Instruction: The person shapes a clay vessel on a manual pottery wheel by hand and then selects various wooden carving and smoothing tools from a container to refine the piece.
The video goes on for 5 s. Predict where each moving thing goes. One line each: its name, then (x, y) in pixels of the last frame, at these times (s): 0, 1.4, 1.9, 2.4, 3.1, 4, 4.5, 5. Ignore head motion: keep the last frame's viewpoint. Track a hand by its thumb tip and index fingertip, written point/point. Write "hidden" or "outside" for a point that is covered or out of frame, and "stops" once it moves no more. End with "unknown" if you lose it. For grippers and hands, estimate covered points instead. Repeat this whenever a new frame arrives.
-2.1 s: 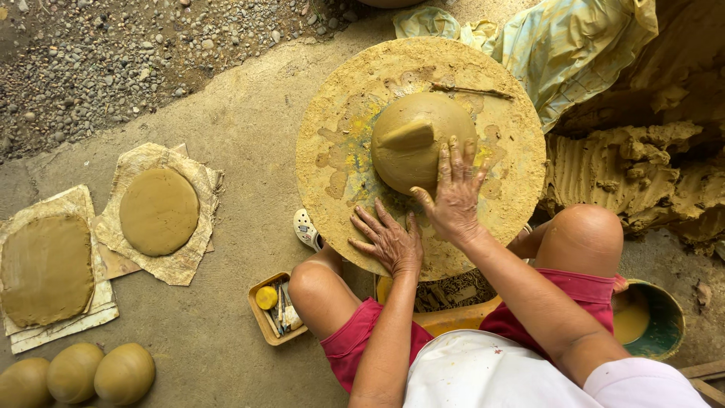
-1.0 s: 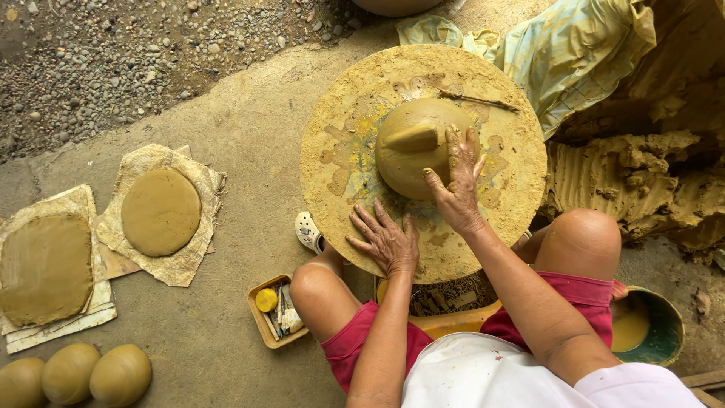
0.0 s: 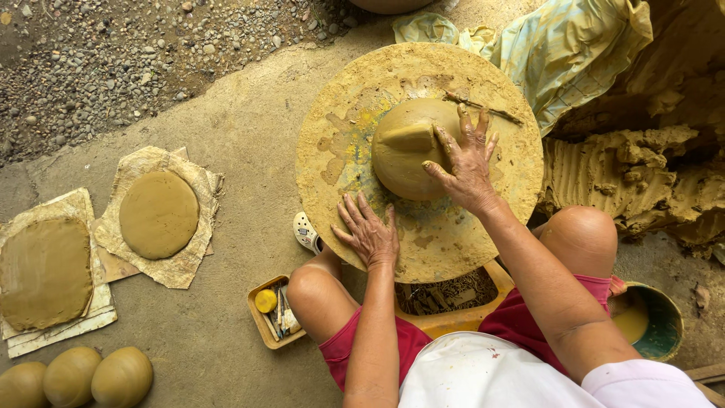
round pottery wheel: (419, 162) (414, 162) (417, 160) (415, 159) (415, 162) (417, 161) (413, 155) (411, 147)
domed clay vessel: (423, 148) (412, 157) (413, 158) (412, 158) (409, 160) (411, 161) (407, 151) (399, 142)
left hand: (391, 206)/(357, 193) (400, 216)/(367, 195) (382, 208)/(345, 190) (379, 207)/(345, 192) (383, 210)/(350, 193) (385, 211)/(352, 195) (373, 204)/(340, 189) (343, 182)/(309, 169)
right hand: (422, 167)/(436, 128) (429, 188)/(410, 161) (427, 188)/(413, 154) (417, 188)/(428, 138) (427, 170)/(418, 131) (411, 153)/(402, 147) (436, 153)/(393, 137) (419, 152)/(392, 139)

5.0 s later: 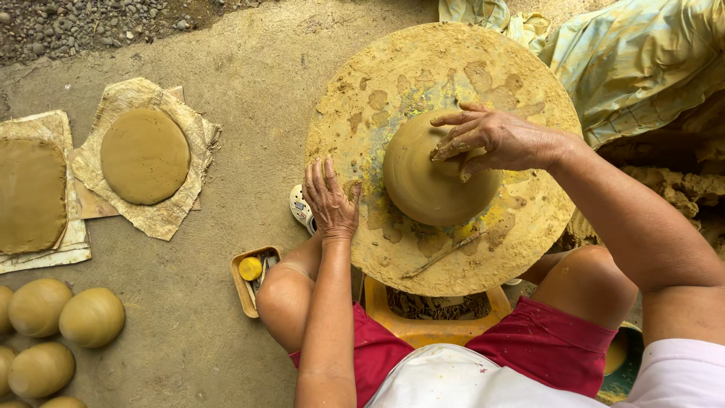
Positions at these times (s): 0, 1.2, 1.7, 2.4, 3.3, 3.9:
left hand: (361, 181)/(326, 157) (359, 168)/(324, 145) (359, 168)/(324, 147) (359, 172)/(323, 152) (388, 209)/(353, 192) (399, 213)/(364, 197)
right hand: (461, 182)/(433, 160) (457, 171)/(436, 153) (457, 175)/(431, 145) (471, 122)/(476, 117) (490, 168)/(474, 123) (470, 190)/(473, 171)

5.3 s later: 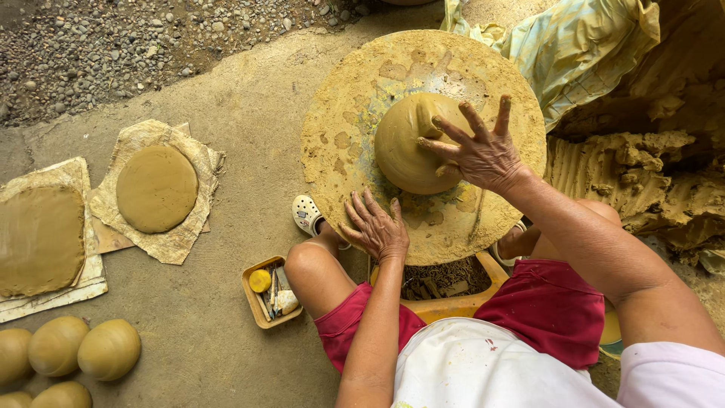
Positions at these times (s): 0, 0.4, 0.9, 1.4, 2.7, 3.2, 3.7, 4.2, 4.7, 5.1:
right hand: (435, 177)/(422, 137) (447, 176)/(431, 150) (457, 168)/(451, 156) (444, 110)/(425, 114) (456, 86)/(426, 105) (463, 79)/(426, 101) (466, 112)/(433, 100) (471, 123)/(458, 101) (459, 116)/(444, 103) (464, 147)/(456, 123)

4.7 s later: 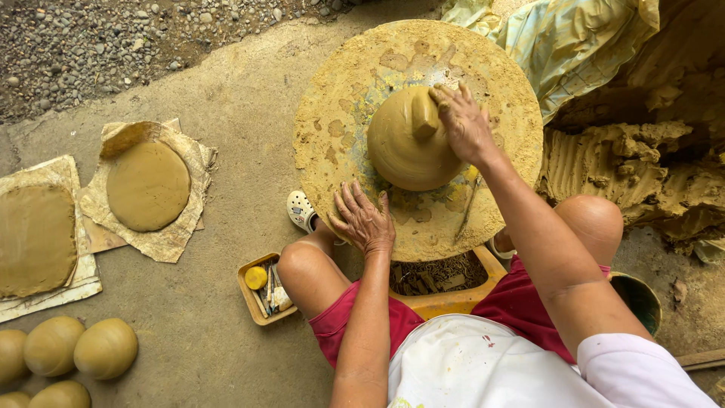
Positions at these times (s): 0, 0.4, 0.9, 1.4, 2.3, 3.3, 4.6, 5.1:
round pottery wheel: (418, 141) (416, 137) (401, 135) (443, 142) stops
domed clay vessel: (418, 138) (417, 134) (453, 134) stops
orange plastic tool container: (267, 289) (267, 289) (267, 289) (267, 289) (245, 305) (336, 319) (461, 249) (468, 257)
round yellow sponge: (255, 277) (255, 277) (255, 277) (255, 277) (255, 277) (255, 277) (493, 225) (511, 206)
left hand: (384, 191)/(352, 179) (389, 196)/(359, 186) (404, 200)/(378, 190) (256, 257)/(233, 257) (263, 308)/(271, 301) (307, 399)/(298, 382) (463, 288)/(463, 215) (465, 263)/(464, 230)
right hand: (449, 107)/(435, 92) (455, 140)/(448, 114) (485, 139)/(491, 133) (504, 188)/(499, 176) (542, 205)/(547, 178) (478, 286)/(447, 265) (512, 268)/(499, 228) (535, 220)/(526, 197)

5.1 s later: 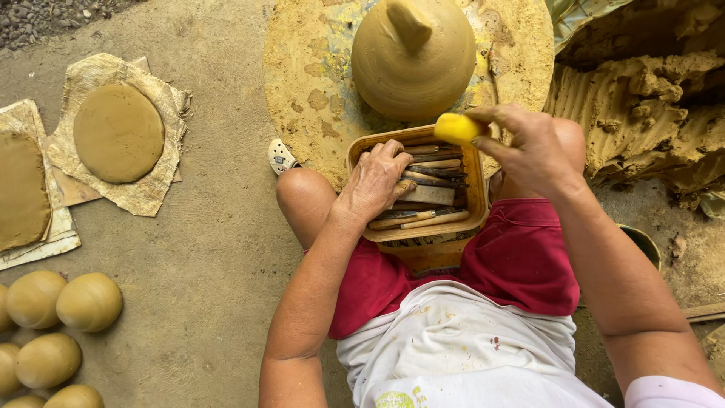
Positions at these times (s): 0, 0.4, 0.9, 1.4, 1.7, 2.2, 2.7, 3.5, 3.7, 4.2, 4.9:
orange plastic tool container: (417, 184) (414, 169) (416, 169) (414, 184) stops
round yellow sponge: (458, 129) (508, 108) (535, 109) (476, 157) (448, 174) hidden hidden hidden hidden hidden (377, 149)
bunch of carving tools and brown rib: hidden (400, 152) (407, 149) (404, 138) (366, 133) (336, 119) (326, 124) (322, 122) (323, 124) (322, 123) (317, 119)
wooden-handled modeling tool: hidden hidden hidden hidden hidden hidden hidden (422, 200) (423, 201) (417, 185) hidden
left hand: (415, 190)/(414, 157) (410, 207)/(413, 155) (407, 193)/(407, 170) (396, 160)/(393, 134) (369, 151)/(362, 134) (340, 135)/(339, 113) (331, 142)/(327, 116) (326, 146)/(323, 120) (328, 148)/(323, 123) (325, 146)/(319, 123) (319, 143)/(316, 124)
right hand: (479, 143)/(473, 119) (532, 127)/(537, 91) (559, 130)/(574, 94) (495, 171)/(488, 146) (451, 199)/(440, 182) (416, 203)/(401, 167) (421, 205)/(396, 154) (429, 215)/(413, 188) (425, 217)/(412, 190) (421, 187)/(418, 155) (411, 224)/(382, 208)

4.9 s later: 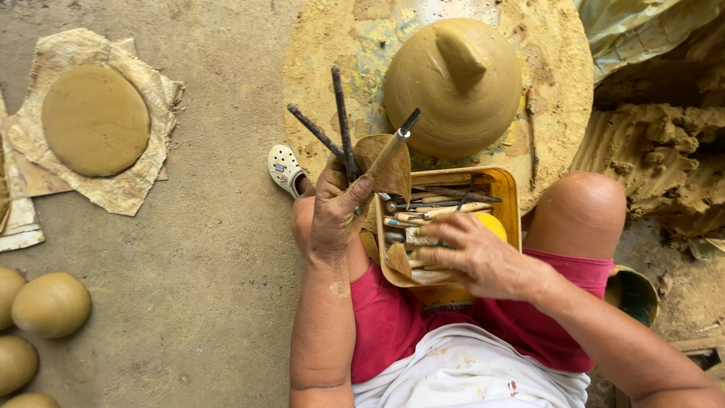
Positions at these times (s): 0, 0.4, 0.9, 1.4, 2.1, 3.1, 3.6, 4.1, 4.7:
bunch of carving tools and brown rib: (364, 153) (364, 162) (362, 146) (357, 131) stops
white oval scraper: hidden hidden (444, 129) (381, 94) (389, 94) (387, 96) (389, 92) (384, 93) (382, 94)
left hand: (365, 180)/(358, 155) (366, 186)/(363, 158) (368, 173)/(369, 143) (362, 156)/(356, 131) (366, 159)/(362, 131) stops
right hand: (444, 269)/(417, 251) (433, 298)/(424, 275) (459, 184)/(462, 167) (437, 239)/(428, 208) (452, 247)/(424, 210) (437, 249)/(421, 238) (452, 261)/(445, 250) (463, 216)/(452, 203) (459, 253)/(453, 245)

